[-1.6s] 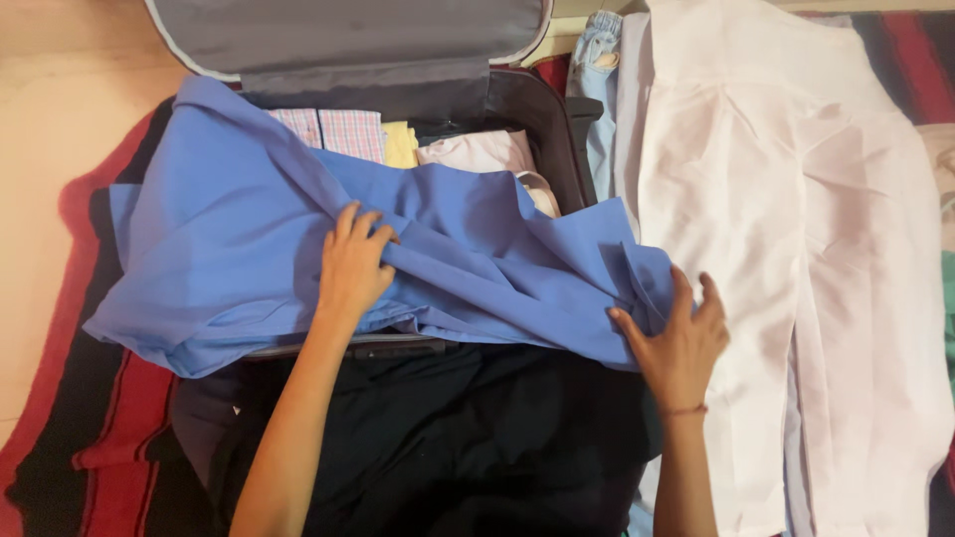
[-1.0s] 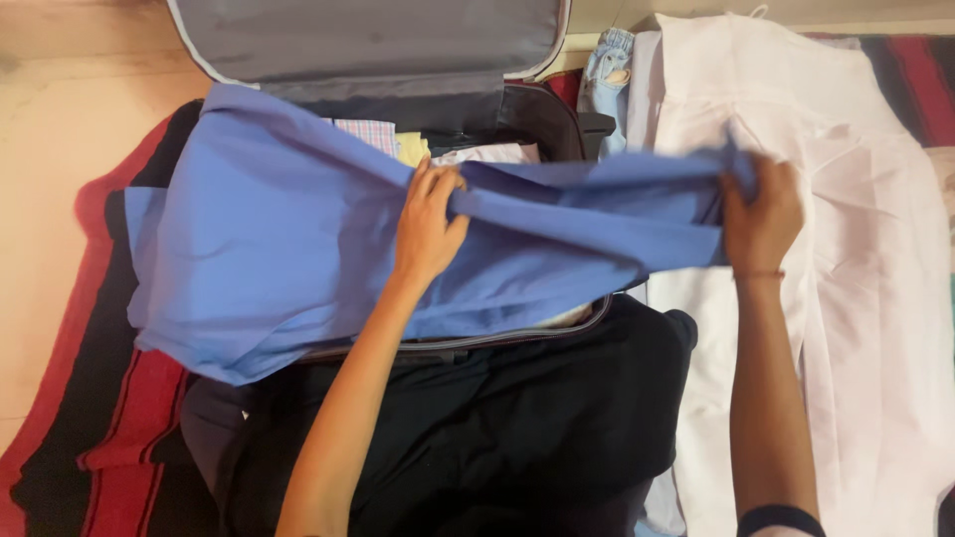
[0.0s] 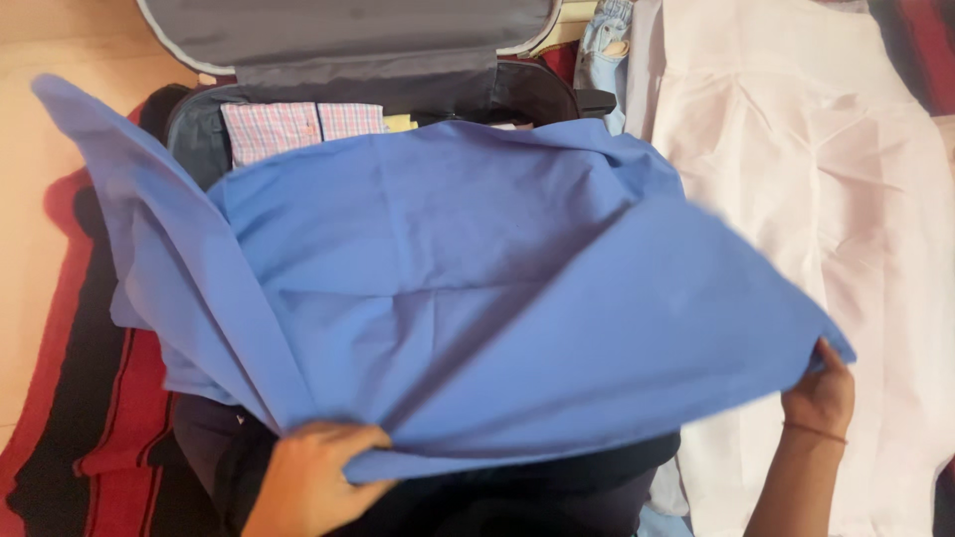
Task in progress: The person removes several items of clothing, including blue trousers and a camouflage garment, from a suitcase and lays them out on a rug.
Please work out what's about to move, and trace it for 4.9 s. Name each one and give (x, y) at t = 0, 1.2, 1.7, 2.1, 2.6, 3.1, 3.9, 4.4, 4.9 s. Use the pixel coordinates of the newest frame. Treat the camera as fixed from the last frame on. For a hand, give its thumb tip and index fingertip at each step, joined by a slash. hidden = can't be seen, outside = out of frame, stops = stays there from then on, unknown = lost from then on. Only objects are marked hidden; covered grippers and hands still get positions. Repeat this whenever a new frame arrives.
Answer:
blue trousers with pink drawstring: (418, 298) (408, 312) (419, 313) (409, 312) (408, 319) (413, 316) (410, 302) (387, 314) (431, 311)
left hand: (395, 470)/(384, 436) (506, 373)/(517, 348) (441, 285)/(431, 240) (465, 314)/(439, 234) (467, 314)/(444, 229) (467, 317)/(444, 231) (392, 248)/(374, 213) (167, 308)/(144, 274) (160, 361)/(147, 337)
right hand: (824, 341)/(816, 325) (663, 297)/(664, 288) (675, 252)/(676, 238) (619, 134)/(620, 119) (669, 82)/(671, 84) (565, 194)/(578, 142) (587, 175)/(601, 148) (669, 118)/(677, 128) (732, 150)/(747, 130)

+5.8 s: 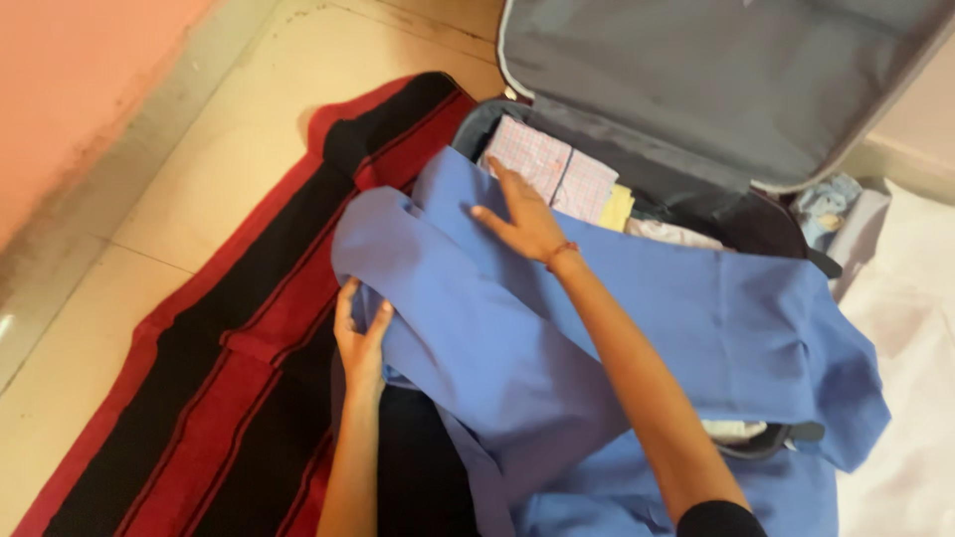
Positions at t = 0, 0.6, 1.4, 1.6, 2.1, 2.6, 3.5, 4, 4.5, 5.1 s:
blue trousers with pink drawstring: (575, 343) (562, 279) (598, 312) (592, 322) (545, 325) (538, 321) (551, 344) (558, 340) (574, 365) (578, 355)
left hand: (391, 302)/(362, 273) (346, 305)/(328, 289) (328, 310)/(321, 282) (351, 310)/(340, 281) (248, 329)/(203, 323) (486, 372)/(472, 331) (536, 490)/(537, 480) (540, 483)/(537, 472) (475, 315)/(468, 302) (434, 223)/(404, 215)
right hand: (475, 212)/(489, 158) (597, 28)/outside (551, 420)/(550, 412) (503, 521)/(515, 476) outside (643, 416)/(649, 398) (773, 530)/(755, 508) (827, 395)/(820, 369) (872, 415)/(872, 382) (689, 273)/(717, 249)

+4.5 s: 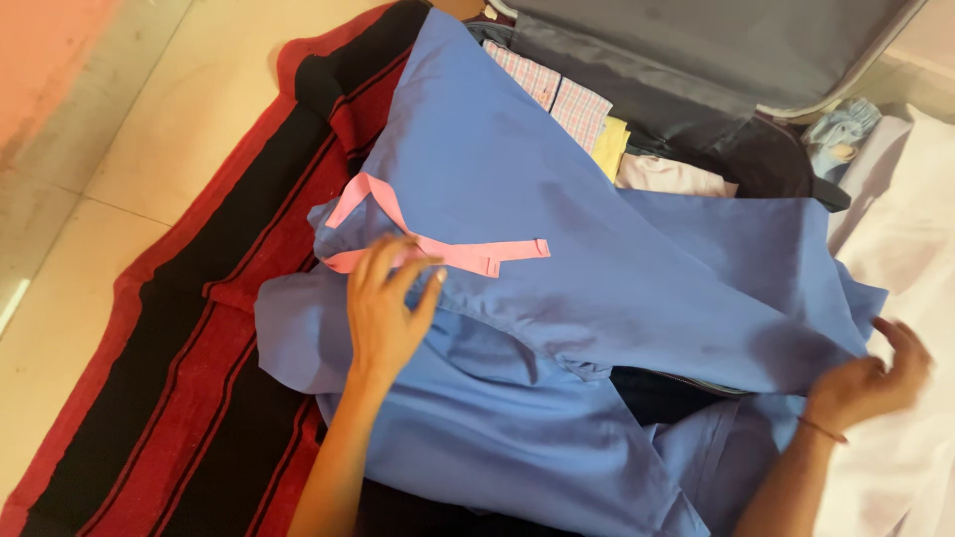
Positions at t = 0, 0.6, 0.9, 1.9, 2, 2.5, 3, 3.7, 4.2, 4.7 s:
blue trousers with pink drawstring: (560, 321) (561, 310) (563, 312) (563, 299) stops
left hand: (440, 276)/(432, 262) (400, 178)/(371, 170) (404, 157)/(382, 152) (516, 199)/(495, 155) (515, 198)/(496, 156) (512, 197)/(496, 159) (439, 151)/(440, 118) (406, 138)/(380, 127) (416, 150)/(367, 119) (411, 142)/(370, 107)
right hand: (864, 363)/(866, 329) (681, 221)/(712, 193) (708, 209)/(720, 207) (709, 213)/(707, 207) (684, 224)/(682, 219) stops

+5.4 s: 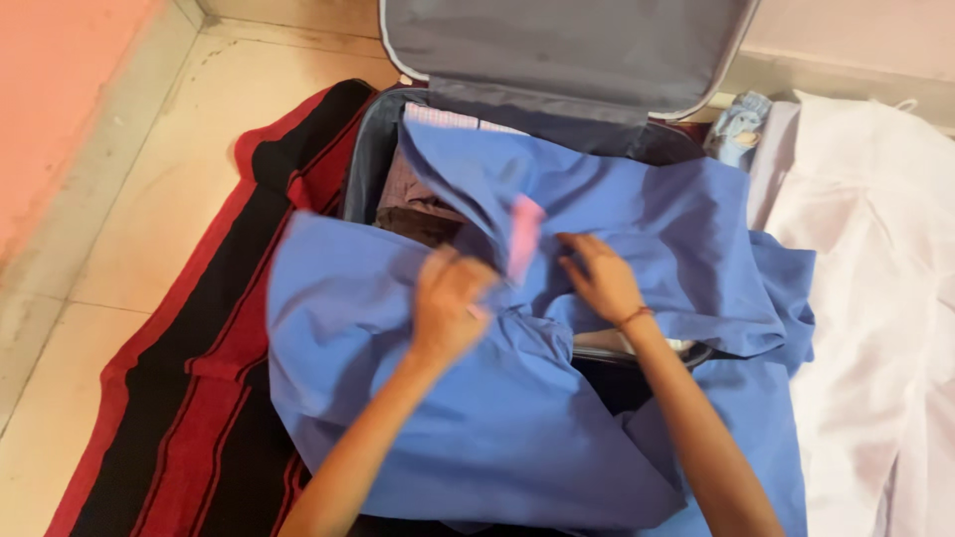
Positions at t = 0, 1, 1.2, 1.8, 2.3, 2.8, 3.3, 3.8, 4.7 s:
blue trousers with pink drawstring: (537, 328) (571, 349) (574, 351) (554, 329) (542, 296) (543, 305) (559, 312) (574, 302) (565, 302)
left hand: (482, 296)/(495, 281) (456, 380)/(460, 358) (460, 382)/(466, 359) (393, 263)/(382, 260) (459, 199)/(425, 142) (490, 320)/(476, 280) (621, 518)/(643, 443) (574, 498)/(579, 492) (635, 395)/(657, 382)
right hand: (567, 266)/(565, 243) (656, 237)/(693, 219) (587, 274)/(611, 211) (777, 255)/(733, 261) (650, 224)/(699, 157) (745, 345)/(756, 320) (847, 382)/(845, 374) (907, 498)/(906, 482) outside

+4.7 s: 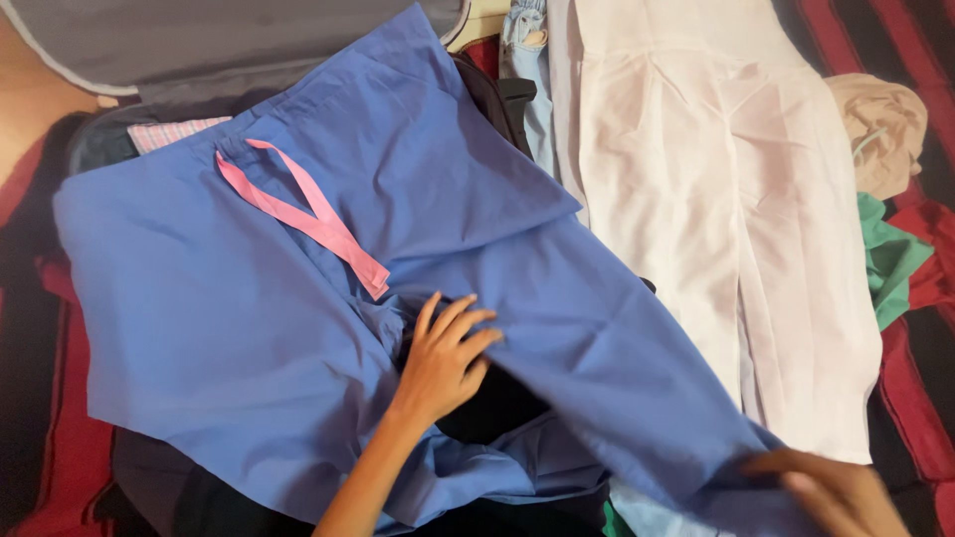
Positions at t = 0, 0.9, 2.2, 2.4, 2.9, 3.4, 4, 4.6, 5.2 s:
blue trousers with pink drawstring: (388, 298) (386, 314) (390, 321) (392, 322) (377, 324) (382, 342) (398, 359) (410, 367) (398, 365)
left hand: (481, 360)/(493, 338) (514, 514)/(509, 438) outside (140, 536)/outside (403, 414)/(381, 389) (410, 372)/(386, 357) (438, 456)/(425, 446) (240, 397)/(212, 370) (140, 371)/(127, 374)
right hand: (786, 472)/(756, 465) (658, 284)/(660, 270) (432, 427)/(441, 386) (443, 424)/(447, 395) (511, 360)/(510, 340) (516, 302)/(524, 274) (579, 276)/(591, 252) (718, 336)/(729, 315) (473, 192)/(482, 138)

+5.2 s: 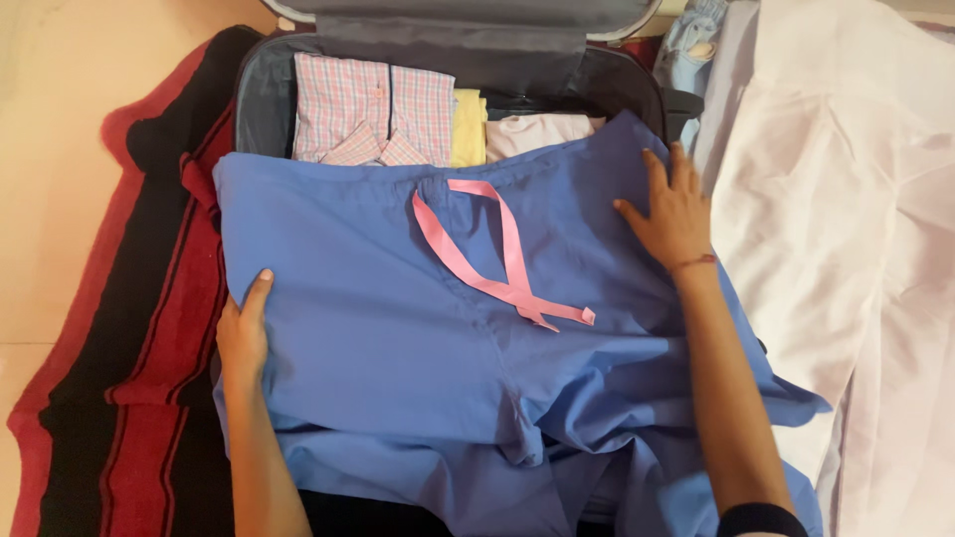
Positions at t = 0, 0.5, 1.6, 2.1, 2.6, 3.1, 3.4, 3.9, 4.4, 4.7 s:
blue trousers with pink drawstring: (492, 351) (487, 345) (506, 338) (516, 349) (537, 361) (616, 370) (787, 316) outside (856, 216) (845, 217)
left hand: (265, 275)/(245, 271) (259, 278)/(237, 268) (234, 311)/(192, 299) (364, 355)/(313, 318) (417, 393)/(379, 348) (448, 363)/(478, 325) (681, 244)/(711, 182) outside (716, 305)/(709, 262) (692, 333)/(713, 280)
right hand: (619, 205)/(650, 153) (588, 245)/(630, 207) (578, 272)/(606, 249) (575, 295)/(620, 263) (602, 318)/(618, 275) (639, 353)/(646, 340) (883, 366)/(951, 368) outside (780, 306)/(819, 306) (731, 355)/(770, 355)

